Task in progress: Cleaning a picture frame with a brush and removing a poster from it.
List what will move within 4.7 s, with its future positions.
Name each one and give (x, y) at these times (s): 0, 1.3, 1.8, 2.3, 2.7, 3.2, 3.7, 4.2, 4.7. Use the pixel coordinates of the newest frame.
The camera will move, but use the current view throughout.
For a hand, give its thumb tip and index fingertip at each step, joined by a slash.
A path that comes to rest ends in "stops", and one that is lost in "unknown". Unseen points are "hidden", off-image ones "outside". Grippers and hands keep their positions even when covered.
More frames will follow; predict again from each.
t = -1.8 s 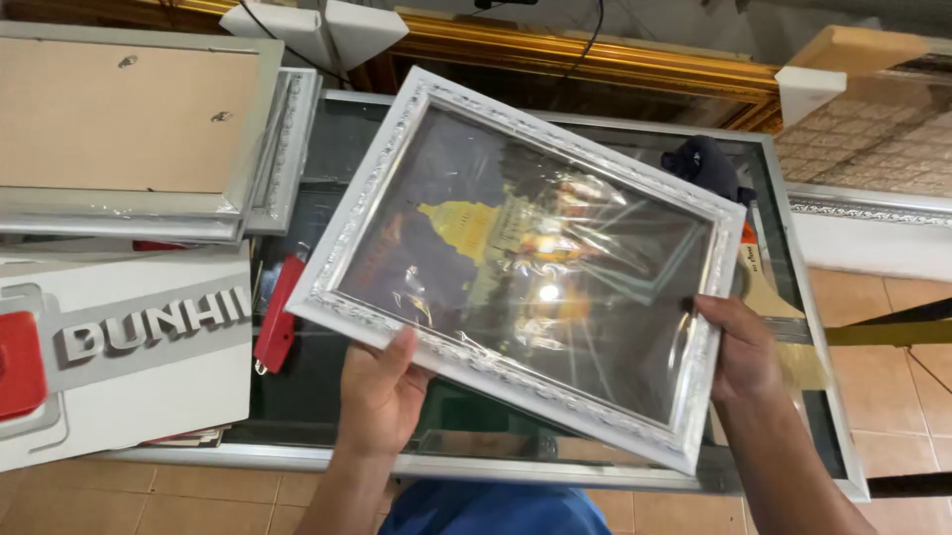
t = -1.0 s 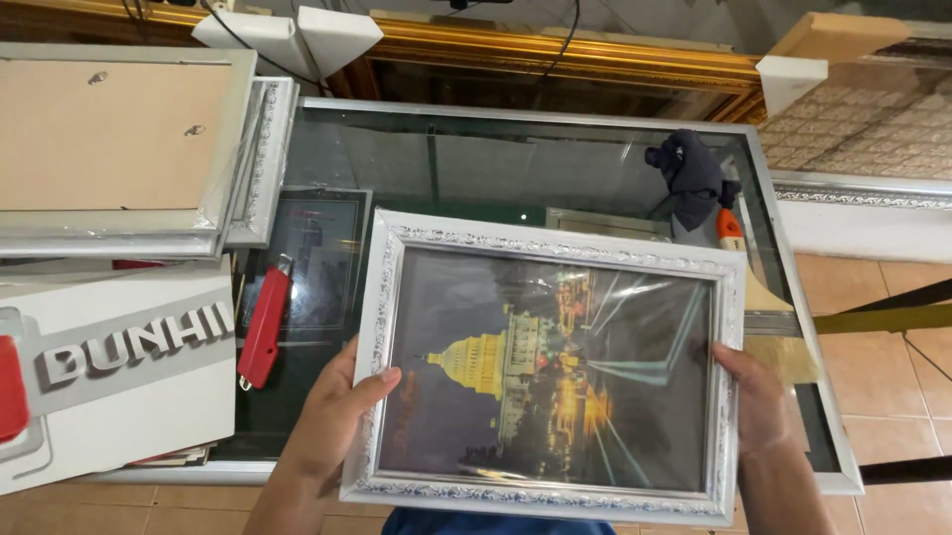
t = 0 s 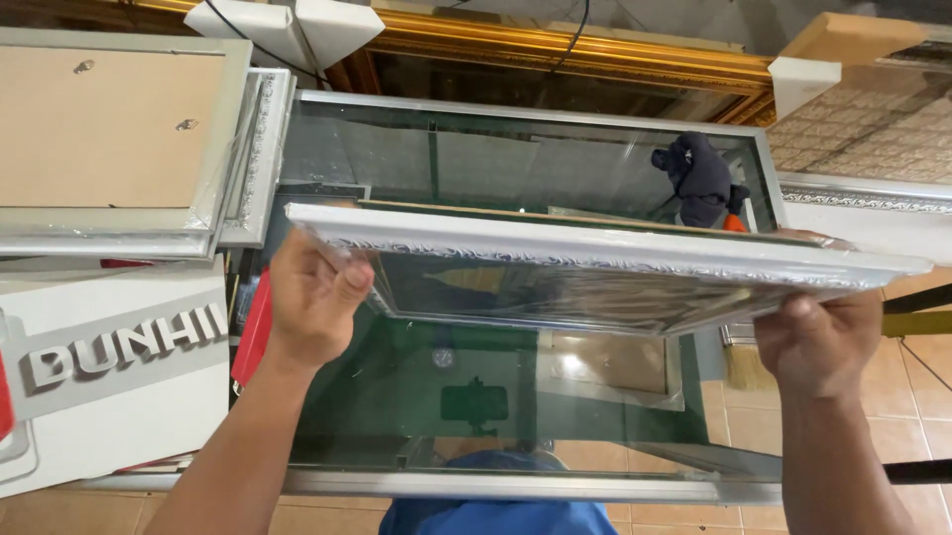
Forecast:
silver picture frame: (573, 270) (598, 309) (531, 340) (525, 319) stops
red utility knife: (251, 334) (251, 334) (251, 334) (251, 334) (251, 334) (251, 334) (251, 334) (271, 296) (365, 258)
brown backing board: (550, 215) hidden (531, 335) (525, 315) stops
left hand: (376, 272)/(366, 237) (358, 300)/(353, 277) (337, 418)/(374, 377) (353, 413)/(393, 353) (345, 427)/(360, 353) (376, 421)/(369, 359) (378, 407)/(371, 357) (286, 327)/(257, 298) (367, 270)/(365, 242)
right hand: (785, 300)/(784, 257) (836, 350)/(824, 306) (695, 428)/(688, 398) (639, 446)/(652, 356) (637, 445)/(653, 371) (634, 442)/(651, 374) (636, 435)/(655, 370) (691, 370)/(704, 342) (647, 227)/(648, 211)

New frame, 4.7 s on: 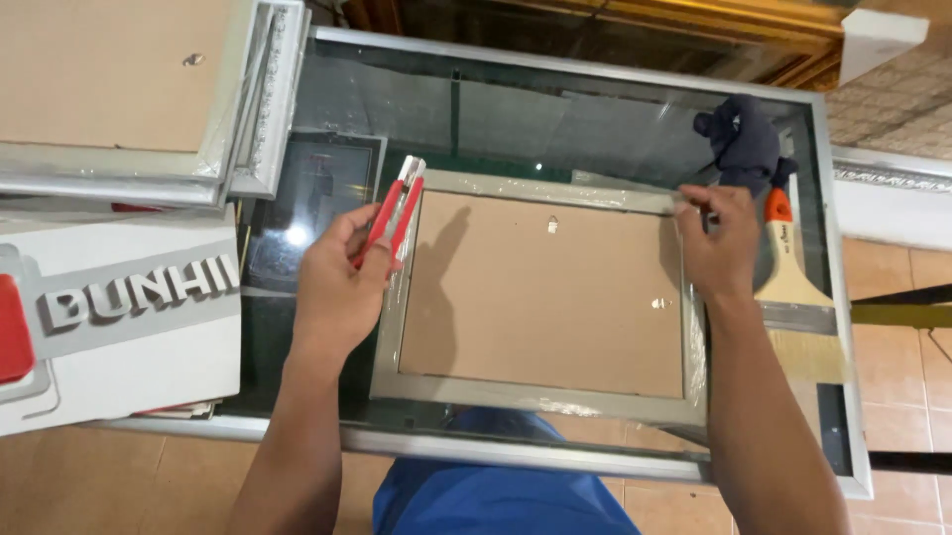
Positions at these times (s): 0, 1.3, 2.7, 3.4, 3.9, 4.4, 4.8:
red utility knife: (388, 223) hidden (600, 209) (538, 227) (563, 281) (589, 340) (612, 390)
left hand: (389, 236)/(387, 206) (373, 355)/(373, 344) (564, 199)/(561, 200) (517, 248)/(542, 211) (669, 275)/(656, 262) (657, 444)/(640, 436) (588, 374)/(575, 377)
right hand: (683, 208)/(686, 191) (662, 209)/(673, 197) (721, 195)/(688, 196) (713, 194)/(683, 195) stops

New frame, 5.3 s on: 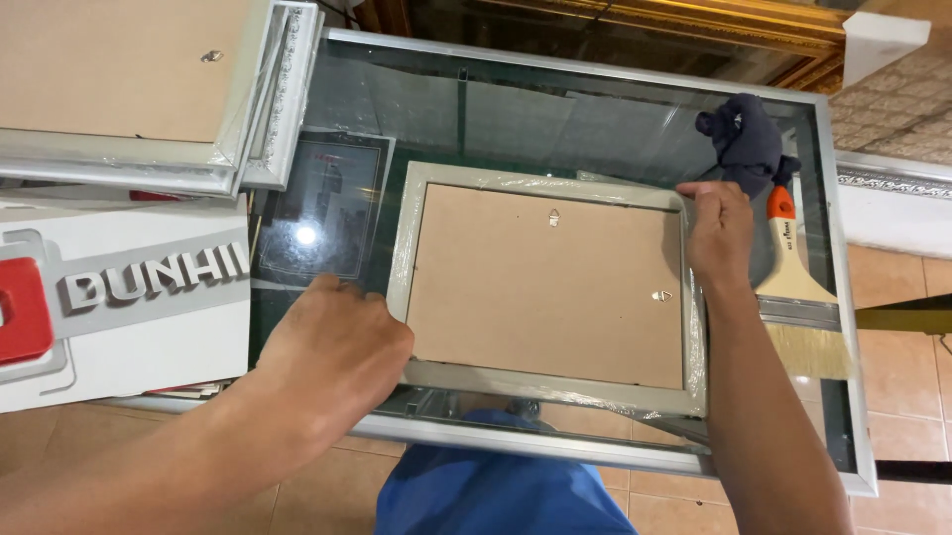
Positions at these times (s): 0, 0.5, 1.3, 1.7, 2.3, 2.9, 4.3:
red utility knife: (514, 280) (424, 196) (467, 239) (491, 264) (661, 205) (424, 193) (368, 246)
left hand: (366, 367)/(360, 371) (397, 221)/(398, 218) (371, 357)/(379, 351) (458, 262)/(455, 261) (626, 195)/(632, 197) (392, 204)/(412, 182) (355, 267)/(346, 236)

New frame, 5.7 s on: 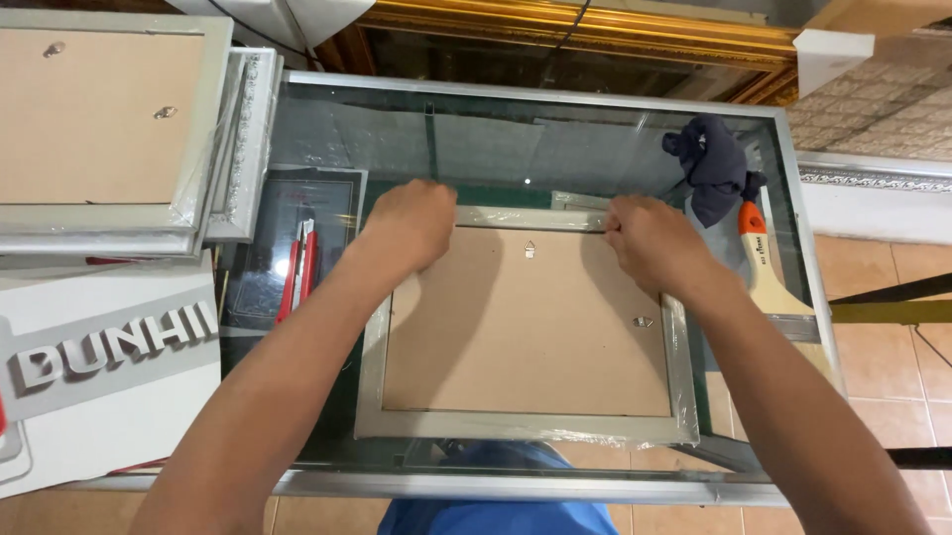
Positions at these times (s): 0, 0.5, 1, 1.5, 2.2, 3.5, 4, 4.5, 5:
left hand: (428, 231)/(433, 222) (388, 319)/(380, 315) (383, 316)/(376, 314) (418, 405)/(419, 403) (425, 298)/(422, 297) (409, 239)/(410, 239) (385, 313)/(375, 319) (430, 422)/(430, 412) (409, 385)/(402, 379)
right hand: (612, 236)/(617, 233) (653, 323)/(664, 324) (665, 323)/(672, 321) (627, 414)/(626, 404) (628, 310)/(635, 311) (628, 247)/(636, 249) (672, 321)/(679, 318) (629, 426)/(626, 415) (630, 394)/(635, 385)

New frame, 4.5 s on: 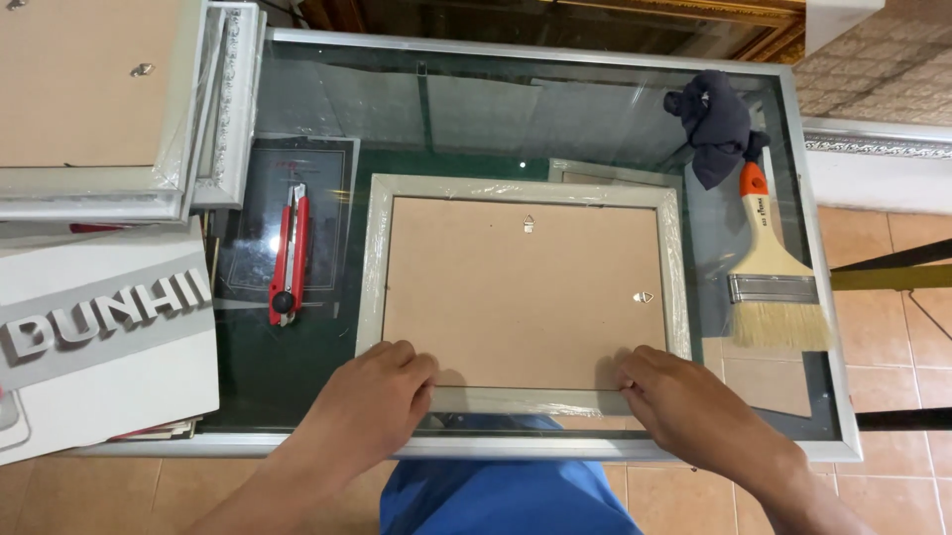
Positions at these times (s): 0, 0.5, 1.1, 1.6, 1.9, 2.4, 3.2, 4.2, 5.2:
brown backing board: (525, 293) (525, 293) (525, 293) (525, 293) (525, 293) (520, 298) hidden (518, 111) (518, 111)
left hand: (428, 388)/(427, 379) (407, 353)/(399, 346) (419, 225)/(410, 219) (429, 192)/(437, 181) (399, 163)/(391, 163) (381, 162)/(371, 172) (390, 172)/(377, 184) (394, 174)/(378, 182) (408, 190)/(394, 182)
right hand: (627, 392)/(625, 381) (629, 361)/(634, 353) (632, 229)/(637, 225) (608, 204)/(611, 203) (546, 212)/(549, 212) (512, 206)/(536, 217) unknown

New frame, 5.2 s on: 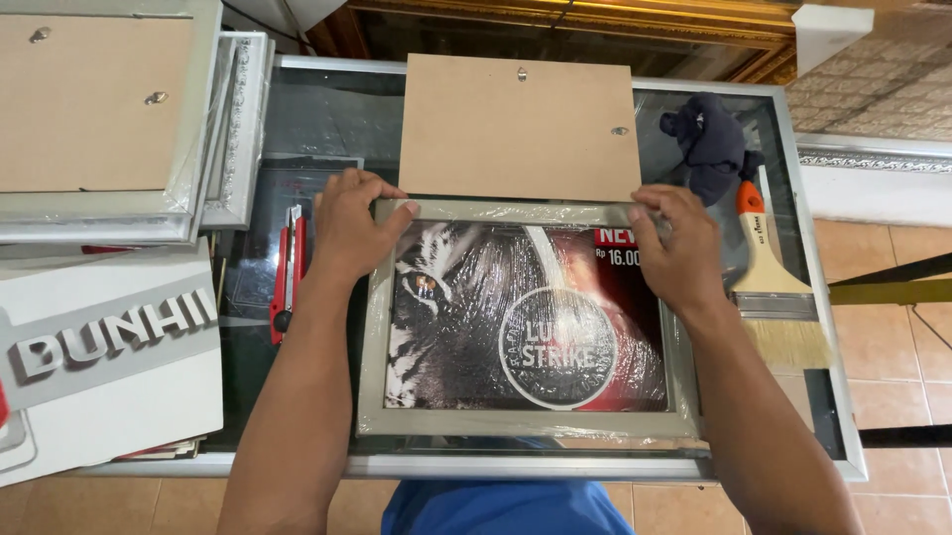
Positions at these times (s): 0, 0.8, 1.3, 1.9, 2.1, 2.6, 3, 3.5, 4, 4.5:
clear plastic film: (528, 317) (529, 317) (523, 142) (510, 129) stops
Lucky Strike poster: (528, 317) (528, 317) (528, 317) (528, 317) (528, 317) (526, 324) (589, 318) (611, 436) (624, 506) hidden
left hand: (412, 210)/(399, 203) (403, 201)/(388, 198) (386, 181)/(376, 186) (422, 218)/(405, 175) (430, 222)/(383, 152) (432, 223)/(385, 152) (422, 206)/(387, 154) (419, 197)/(392, 158) (418, 193)/(395, 158) (414, 191)/(395, 159)
right hand: (632, 216)/(637, 194) (548, 363)/(534, 310) (582, 160)/(602, 106) (680, 229)/(661, 215) (687, 226)/(660, 214) (701, 215)/(671, 208) (715, 269)/(729, 294) unknown

